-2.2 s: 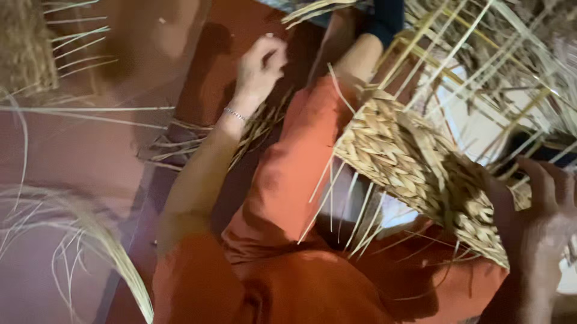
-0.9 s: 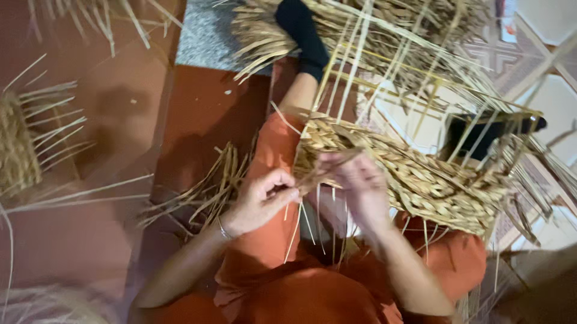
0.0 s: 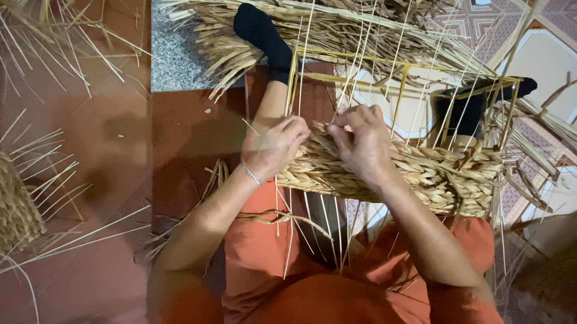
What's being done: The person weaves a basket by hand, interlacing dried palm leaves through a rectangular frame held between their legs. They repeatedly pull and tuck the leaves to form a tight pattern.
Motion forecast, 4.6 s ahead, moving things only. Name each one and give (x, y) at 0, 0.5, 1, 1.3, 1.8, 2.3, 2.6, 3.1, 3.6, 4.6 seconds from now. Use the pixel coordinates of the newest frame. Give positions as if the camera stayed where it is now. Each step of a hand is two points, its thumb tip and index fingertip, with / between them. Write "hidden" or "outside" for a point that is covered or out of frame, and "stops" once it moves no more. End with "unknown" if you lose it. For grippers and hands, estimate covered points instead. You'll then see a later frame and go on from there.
partly woven rectangular basket on yellow frame: (397, 157) (393, 159) (400, 157) (377, 160) (385, 160) (380, 166) (383, 156) (382, 154) (376, 168) (375, 165)
dried palm leaf strip: (323, 131) (317, 138) (335, 139) (341, 128) (345, 125) (346, 138) (393, 146) hidden hidden hidden
left hand: (306, 134)/(305, 131) (311, 131)/(308, 126) (317, 122)/(323, 122) (314, 138)/(326, 125) (325, 125)/(324, 126) (324, 119)/(323, 105) (322, 117)/(329, 105) (337, 126)/(338, 123) (339, 153)/(330, 140) (336, 117)/(336, 106)
right hand: (332, 129)/(337, 129) (324, 131)/(328, 128) (343, 148)/(345, 144) (361, 123)/(354, 116) (355, 128)/(360, 128) (357, 142)/(366, 145) (446, 151)/(450, 153) (366, 150)/(367, 147) (366, 128)/(373, 132) (369, 146)/(379, 152)

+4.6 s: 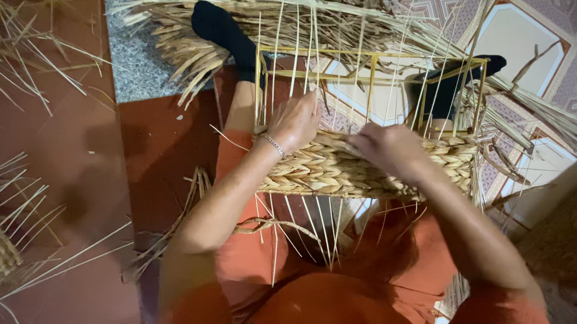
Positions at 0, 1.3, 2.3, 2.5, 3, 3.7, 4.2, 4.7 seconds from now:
partly woven rectangular basket on yellow frame: (361, 160) (362, 150) (361, 153) (359, 152) (363, 149) (367, 148) stops
left hand: (316, 115)/(315, 103) (324, 126)/(334, 118) (325, 129)/(323, 131) (328, 120)/(329, 117) (335, 121)/(338, 121) (354, 131)/(348, 131) (340, 127)/(339, 127) (342, 123)/(357, 121)
right hand: (353, 141)/(364, 146) (374, 144)/(373, 137) (349, 125)/(360, 124) (358, 136)/(364, 132) (375, 154)/(379, 149) (390, 120)/(392, 123) (363, 130)/(378, 129) (387, 155)/(395, 141)

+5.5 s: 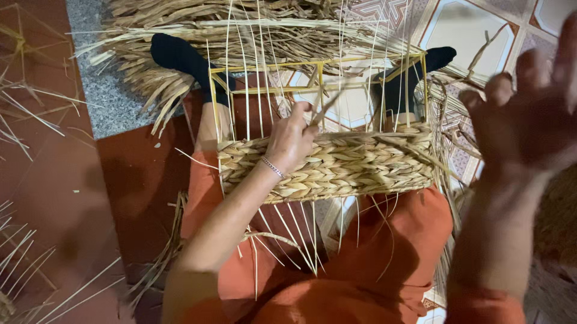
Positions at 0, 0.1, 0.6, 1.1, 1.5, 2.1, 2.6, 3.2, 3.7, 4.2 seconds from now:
thin curled dried palm leaf strip: (257, 235) (257, 235) (257, 235) (257, 235) (257, 235) (257, 235) (257, 235) (284, 204) (340, 197) (334, 192)
left hand: (313, 128)/(307, 115) (313, 125)/(304, 111) (310, 129)/(312, 133) (318, 130)/(316, 134) (308, 138)/(309, 130) (310, 138)/(315, 137) (269, 182)/(270, 164) (250, 216)/(253, 210) (319, 210)/(323, 211) (323, 192)/(325, 183)
right hand: (570, 64)/(510, 45) (455, 76)/(427, 75) (329, 116)/(323, 110) (327, 122)/(323, 111) (340, 123)/(338, 108) (352, 109)/(346, 113) (392, 114)/(387, 118) (518, 168)/(520, 168) (374, 188)/(363, 185) (357, 197)/(351, 193)

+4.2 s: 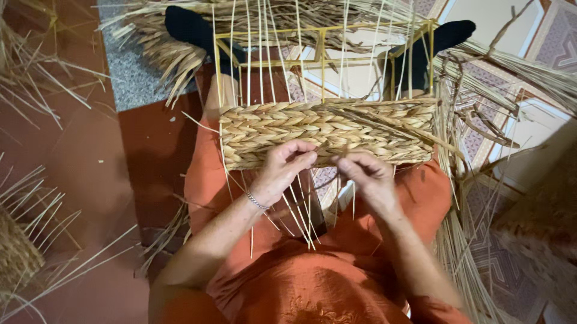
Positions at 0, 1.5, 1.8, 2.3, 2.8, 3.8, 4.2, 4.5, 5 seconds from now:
thin curled dried palm leaf strip: (326, 159) (347, 96) (354, 142) (373, 136) hidden hidden hidden hidden hidden
left hand: (313, 156)/(317, 149) (323, 116)/(329, 109) (321, 122)/(325, 115) (320, 108)/(326, 104) (316, 107)/(332, 68) (330, 99)/(330, 98) (328, 95)/(327, 71) (328, 97)/(331, 90) (331, 112)/(343, 101)
right hand: (344, 161)/(340, 158) (356, 94)/(357, 95) (332, 101)/(333, 101) (339, 100)/(341, 97) (369, 99)/(365, 100) (348, 92)/(359, 91) (361, 104)/(369, 105) (369, 114)/(373, 94) (377, 96)/(370, 88)

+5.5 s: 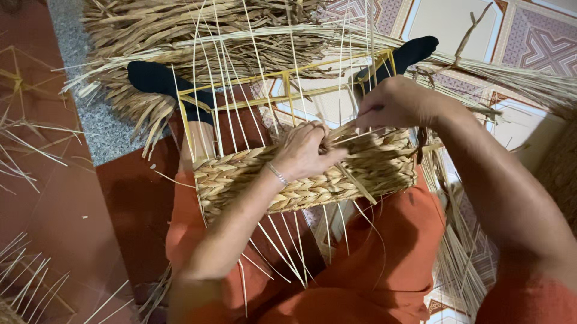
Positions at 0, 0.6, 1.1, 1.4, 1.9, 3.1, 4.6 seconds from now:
left hand: (336, 145)/(322, 148) (326, 141)/(326, 135) (320, 140)/(318, 140) (320, 126)/(321, 117) (317, 123)/(315, 103) (343, 145)/(341, 132) (339, 133)/(334, 130)
right hand: (358, 123)/(359, 122) (337, 136)/(335, 118) (335, 129)/(340, 120) (363, 141)/(364, 138) (455, 132)/(455, 126) (365, 113)/(358, 110) (355, 128)/(365, 124)

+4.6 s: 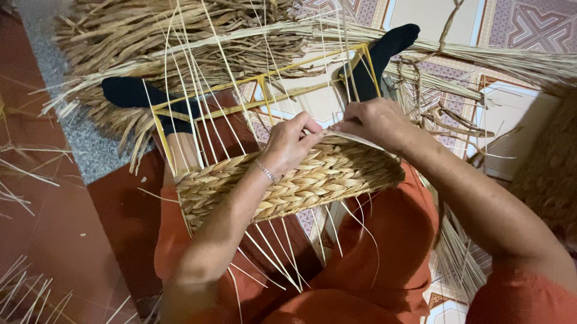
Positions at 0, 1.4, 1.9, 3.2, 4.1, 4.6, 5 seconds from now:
partly woven rectangular basket on yellow frame: (290, 167) (284, 167) (284, 178) (273, 183) (273, 183) (272, 188) (270, 192)
broad dried palm leaf strip: hidden hidden hidden (128, 236) (337, 269) (348, 174) (399, 193)
left hand: (321, 135)/(316, 132) (176, 179)/(170, 173) (171, 177)/(164, 172) (144, 260)/(147, 260) (323, 276)/(329, 267) (314, 185)/(315, 173) (311, 193)/(307, 194)
right hand: (338, 128)/(348, 123) (385, 135)/(400, 143) (400, 150)/(410, 158) (412, 185)/(413, 174) (375, 237)/(360, 235) outside (328, 193)/(334, 187)

